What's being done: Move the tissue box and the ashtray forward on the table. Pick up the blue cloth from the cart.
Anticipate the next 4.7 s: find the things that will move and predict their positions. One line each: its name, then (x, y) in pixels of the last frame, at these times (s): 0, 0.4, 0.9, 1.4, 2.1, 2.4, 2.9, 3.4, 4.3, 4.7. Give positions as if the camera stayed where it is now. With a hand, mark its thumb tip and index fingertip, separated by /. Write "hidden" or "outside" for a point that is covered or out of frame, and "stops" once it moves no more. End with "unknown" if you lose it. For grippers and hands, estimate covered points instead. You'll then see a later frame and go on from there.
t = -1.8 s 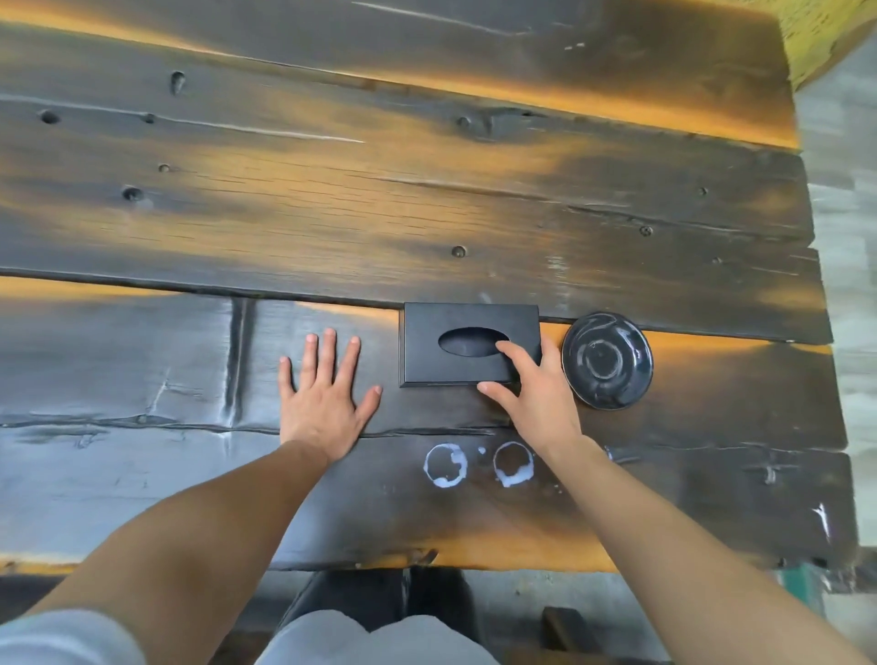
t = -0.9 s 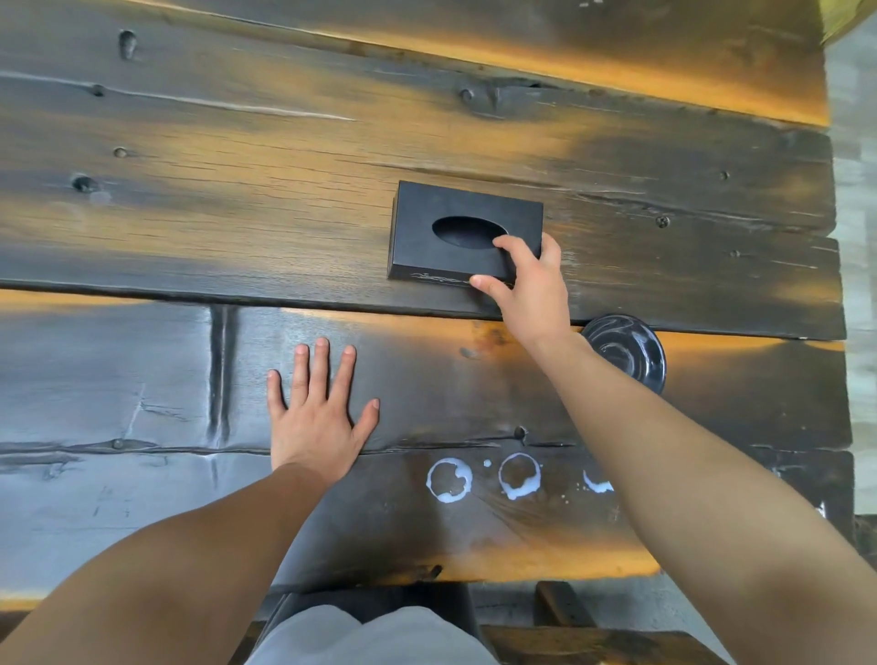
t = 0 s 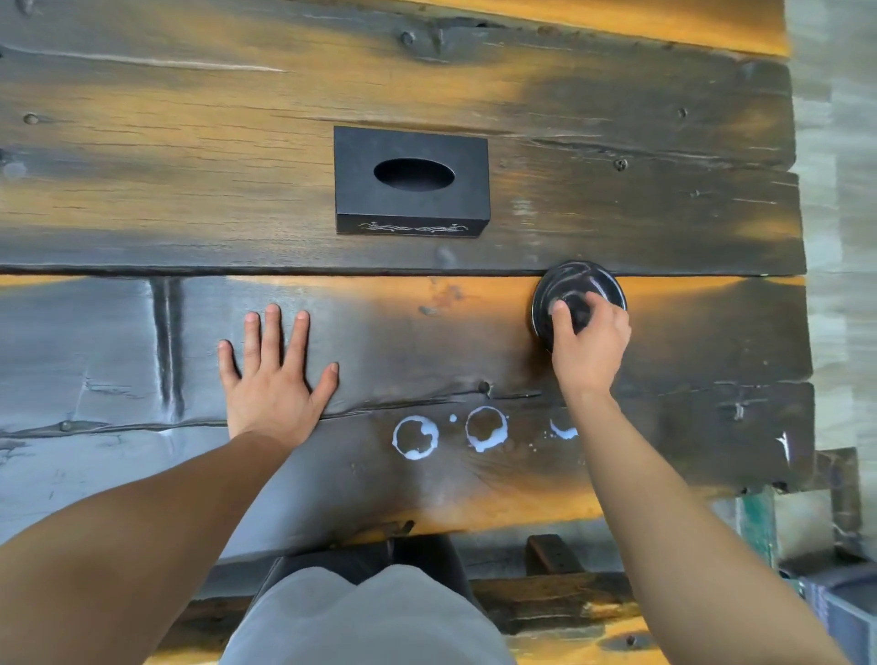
round black ashtray: (578, 303) (576, 310) (574, 308) (551, 234) (536, 203) (531, 204) (531, 204) (531, 204) (531, 204) hidden
left hand: (326, 361)/(294, 313) (325, 361)/(292, 311) (328, 359)/(291, 310) (327, 361)/(293, 313) (328, 362)/(296, 315) (327, 361)/(295, 315) (328, 366)/(300, 316) (455, 468)/(439, 462) (657, 592)/(627, 582) (735, 548)/(722, 546)
right hand: (563, 304)/(586, 299) (596, 350)/(599, 357) (593, 354)/(589, 348) (571, 281)/(577, 279) (551, 244)/(567, 246) (559, 258)/(566, 269) (591, 430)/(598, 424) (597, 616)/(598, 602) outside outside

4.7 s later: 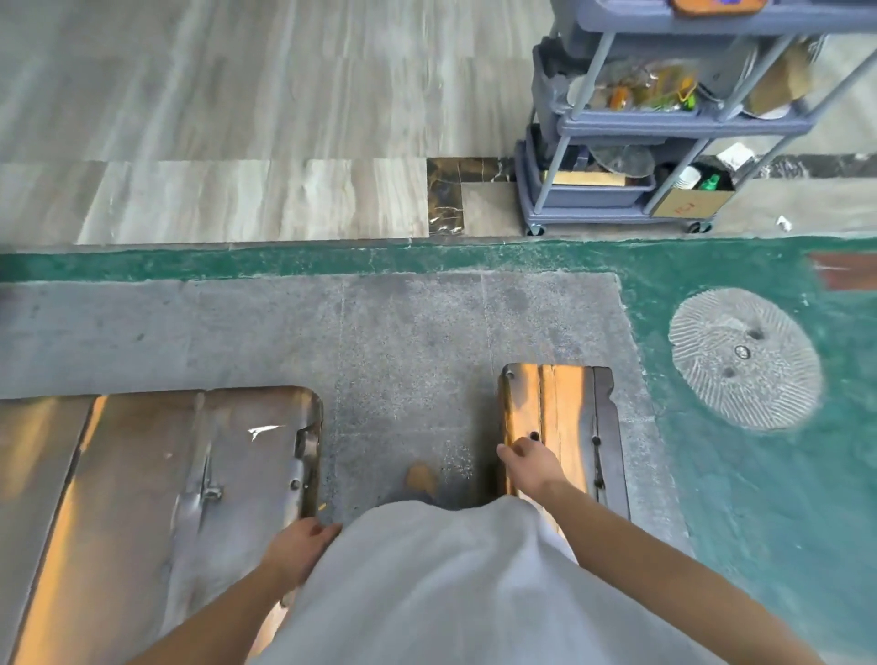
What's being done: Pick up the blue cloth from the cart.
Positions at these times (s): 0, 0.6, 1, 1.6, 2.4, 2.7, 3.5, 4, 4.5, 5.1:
bright blue cloth: hidden outside outside outside outside outside outside outside (655, 50) (604, 165)
left hand: (335, 524)/(328, 546) (413, 332)/(396, 349) (439, 235)/(426, 247) (460, 184)/(449, 187) outside/(670, 8) outside/(641, 1) (658, 8)/(636, 0) (635, 48)/(617, 58) (604, 156)/(609, 167) (601, 302)/(620, 312)
right hand: (501, 445)/(507, 462) (571, 408)/(578, 422) (573, 295)/(573, 308) (608, 173)/(615, 181) (725, 35)/(719, 44) outside outside outside (638, 42)/(644, 37) (584, 159)/(592, 161)

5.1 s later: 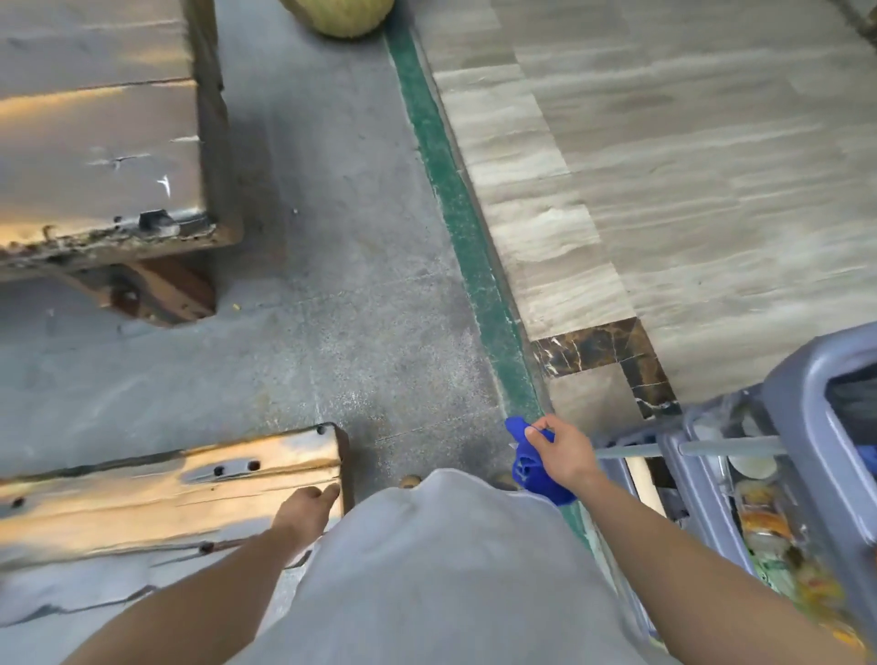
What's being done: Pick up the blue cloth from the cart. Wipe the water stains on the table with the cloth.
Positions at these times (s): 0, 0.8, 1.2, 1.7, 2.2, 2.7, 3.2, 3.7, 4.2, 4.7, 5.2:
bright blue cloth: (534, 463) (457, 287) (337, 264) (207, 252) (115, 216) outside outside outside outside outside outside
left hand: (334, 485)/(331, 517) (295, 355)/(307, 376) (253, 390)/(274, 409) (170, 432)/(190, 435) (40, 339)/(47, 360) outside outside outside outside outside outside
right hand: (531, 431)/(534, 444) (443, 268)/(449, 276) (316, 254)/(325, 256) (192, 247)/(199, 247) (109, 209)/(113, 210) outside outside outside outside outside outside

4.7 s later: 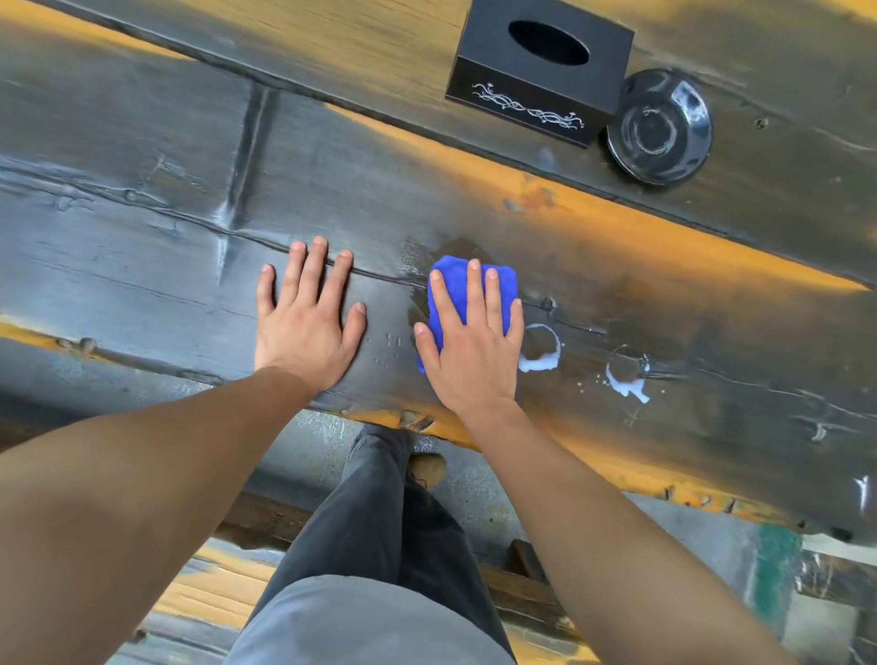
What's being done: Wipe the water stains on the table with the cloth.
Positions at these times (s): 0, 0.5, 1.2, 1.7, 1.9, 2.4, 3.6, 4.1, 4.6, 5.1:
bright blue cloth: (470, 310) (523, 386) (553, 329) (565, 335) (579, 368) (592, 439) (663, 372) (686, 446) (744, 431) (766, 411)
left hand: (353, 303)/(336, 253) (353, 301)/(334, 250) (453, 321)/(442, 270) (454, 321)/(443, 270) (454, 321)/(443, 268) (456, 321)/(444, 270) (515, 340)/(508, 291) stops
right hand: (429, 326)/(447, 276) (494, 390)/(514, 350) (550, 300)/(554, 270) (518, 321)/(541, 278) (530, 354)/(557, 312) (559, 433)/(565, 398) (595, 353)/(628, 317) (637, 420)/(665, 392) (740, 400)/(747, 387) (722, 380)/(752, 358)

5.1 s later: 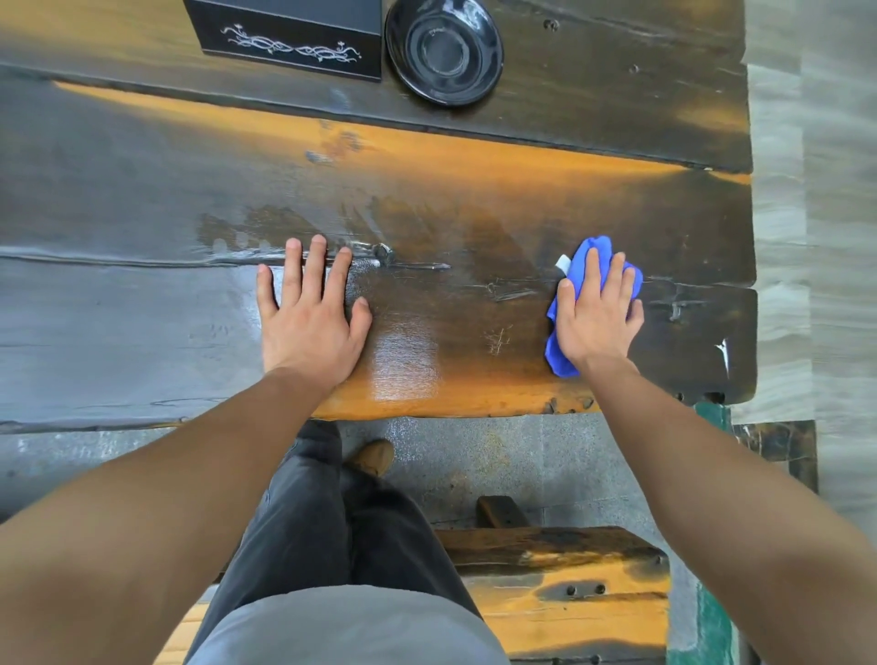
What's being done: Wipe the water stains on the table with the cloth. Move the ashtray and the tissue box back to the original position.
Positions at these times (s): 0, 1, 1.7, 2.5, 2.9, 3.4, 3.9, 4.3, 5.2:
black tissue box: (285, 27) (285, 27) (285, 27) (285, 27) (285, 27) (285, 27) (285, 27) outside (319, 102)
round black ashtray: (444, 48) (446, 44) (456, 102) (468, 219) (471, 203) (466, 189) stops
bright blue cloth: (592, 299) hidden (575, 271) stops
left hand: (355, 296)/(336, 248) (238, 240)/(210, 185) stops
right hand: (571, 284)/(596, 257) (467, 91)/(465, 110) (484, 164)/(481, 156) (495, 269)/(493, 271) (495, 249)/(490, 253) (486, 198)/(514, 210) (308, 43)/outside (326, 36)/outside (349, 157)/(345, 104)

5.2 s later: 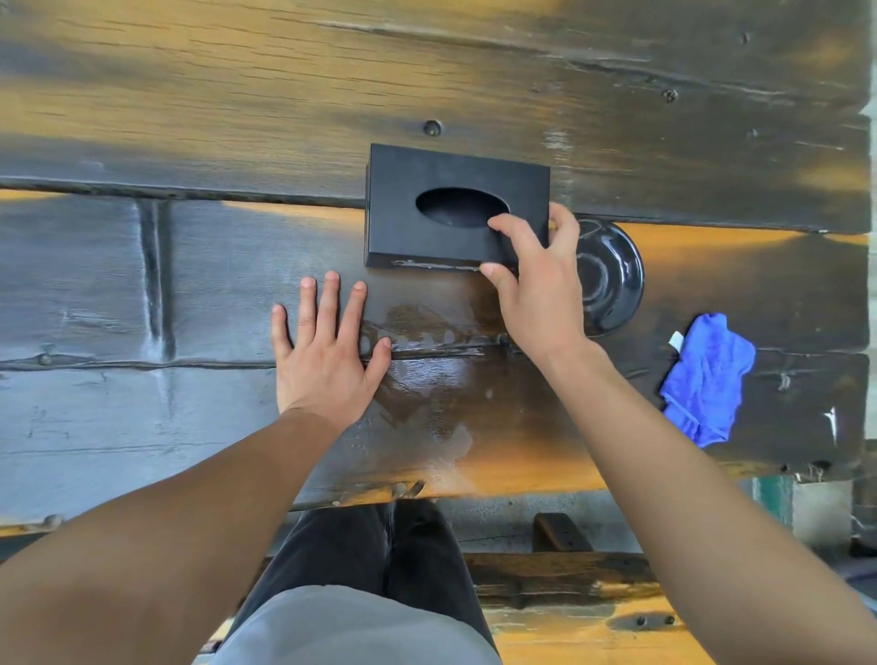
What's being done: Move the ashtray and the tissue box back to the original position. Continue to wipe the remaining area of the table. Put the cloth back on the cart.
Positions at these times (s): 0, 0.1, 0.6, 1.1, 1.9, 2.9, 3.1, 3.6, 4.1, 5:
black tissue box: (458, 208) (462, 224) (460, 254) (458, 256) (458, 256) (458, 256) (458, 256) (458, 256) hidden hidden
bright blue cloth: (707, 380) (707, 380) (707, 380) (707, 380) (707, 380) outside outside outside outside outside
left hand: (379, 335)/(348, 282) (378, 334)/(338, 282) (379, 335)/(338, 282) (379, 335)/(337, 281) (406, 364)/(382, 349) (586, 434)/(568, 369) (579, 433)/(565, 368) (683, 505)/(658, 470) (813, 555)/(783, 549) outside
right hand: (490, 267)/(494, 222) (493, 282)/(498, 238) (492, 306)/(499, 263) (492, 307)/(515, 249) (650, 414)/(663, 394) (682, 405)/(685, 384) (688, 447)/(685, 425) (755, 576)/(736, 559) outside/(781, 657) outside

